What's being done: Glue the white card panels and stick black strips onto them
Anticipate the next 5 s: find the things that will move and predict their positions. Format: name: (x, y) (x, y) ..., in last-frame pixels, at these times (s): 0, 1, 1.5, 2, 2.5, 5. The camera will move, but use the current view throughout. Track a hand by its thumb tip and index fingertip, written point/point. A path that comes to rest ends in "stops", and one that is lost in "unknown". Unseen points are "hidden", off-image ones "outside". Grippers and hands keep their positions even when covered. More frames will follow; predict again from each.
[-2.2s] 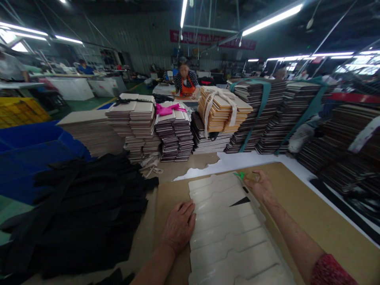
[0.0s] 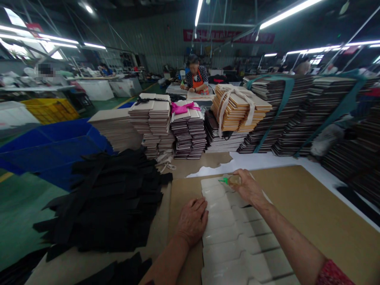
glue bottle with green nozzle: (234, 180) (236, 180) (219, 184) (243, 179) (237, 180) outside
bunch of black strips: (360, 204) (360, 204) (360, 204) (360, 204) (360, 204) outside
right hand: (233, 183)/(234, 177) (234, 183)/(235, 177) (219, 187)/(220, 180) (239, 181)/(242, 174) (237, 183)/(239, 176) outside

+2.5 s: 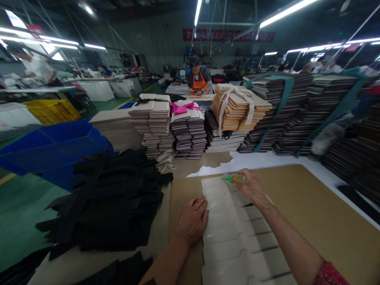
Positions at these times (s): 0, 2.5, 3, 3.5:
glue bottle with green nozzle: (237, 179) outside outside hidden
bunch of black strips: (360, 203) outside outside outside
right hand: (237, 183)/(239, 175) outside outside outside

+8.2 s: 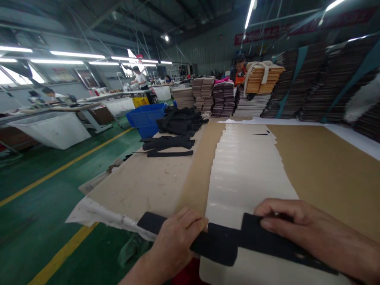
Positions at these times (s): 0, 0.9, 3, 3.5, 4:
black strip: (285, 243) (226, 212) (247, 214) (244, 215) (248, 213)
left hand: (190, 235)/(208, 226) (201, 232)/(212, 222) unknown
right hand: (262, 223)/(263, 231) (222, 206)/(220, 207) (312, 222)/(313, 224) (305, 221)/(310, 225) (322, 234)/(285, 212)

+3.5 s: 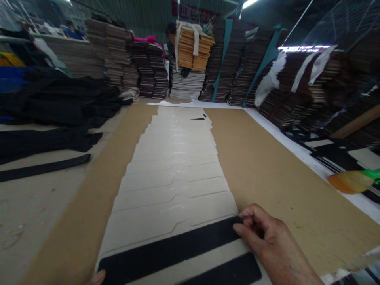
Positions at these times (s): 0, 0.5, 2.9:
right hand: (237, 224)/(241, 225) (252, 242)/(219, 226) unknown

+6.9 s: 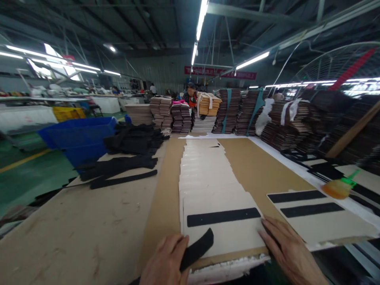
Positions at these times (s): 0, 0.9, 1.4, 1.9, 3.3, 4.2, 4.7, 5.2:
bunch of black strips: (184, 257) (219, 282) outside hidden (175, 261) (159, 258) (176, 254) (169, 255)
black strip: hidden hidden hidden (328, 232) (195, 218) (219, 216) (218, 214) (216, 214)
white card panel: (224, 226) (232, 240) stops
left hand: (179, 269)/(188, 240) outside outside outside (187, 260)/(191, 239) (171, 260)/(189, 235) (180, 258)/(187, 235) (170, 257)/(188, 228)
right hand: (265, 235)/(262, 223) (240, 282)/(222, 245) outside (306, 196)/(301, 203) (194, 216)/(189, 220) (252, 210)/(253, 210) (250, 205)/(253, 204) (250, 206)/(251, 207)

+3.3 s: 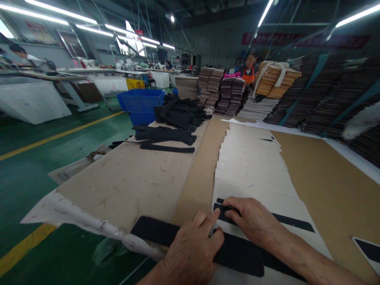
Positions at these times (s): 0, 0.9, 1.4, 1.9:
bunch of black strips: (199, 245) (184, 234) (201, 239) (194, 236)
black strip: (229, 214) (260, 226) (258, 222) (256, 221)
left hand: (212, 253)/(219, 233) (195, 242)/(217, 227) (203, 243)/(216, 226) (195, 238)/(218, 220)
right hand: (228, 212)/(221, 212) (322, 247)/(317, 243) (317, 236)/(320, 235) (314, 236)/(315, 237)

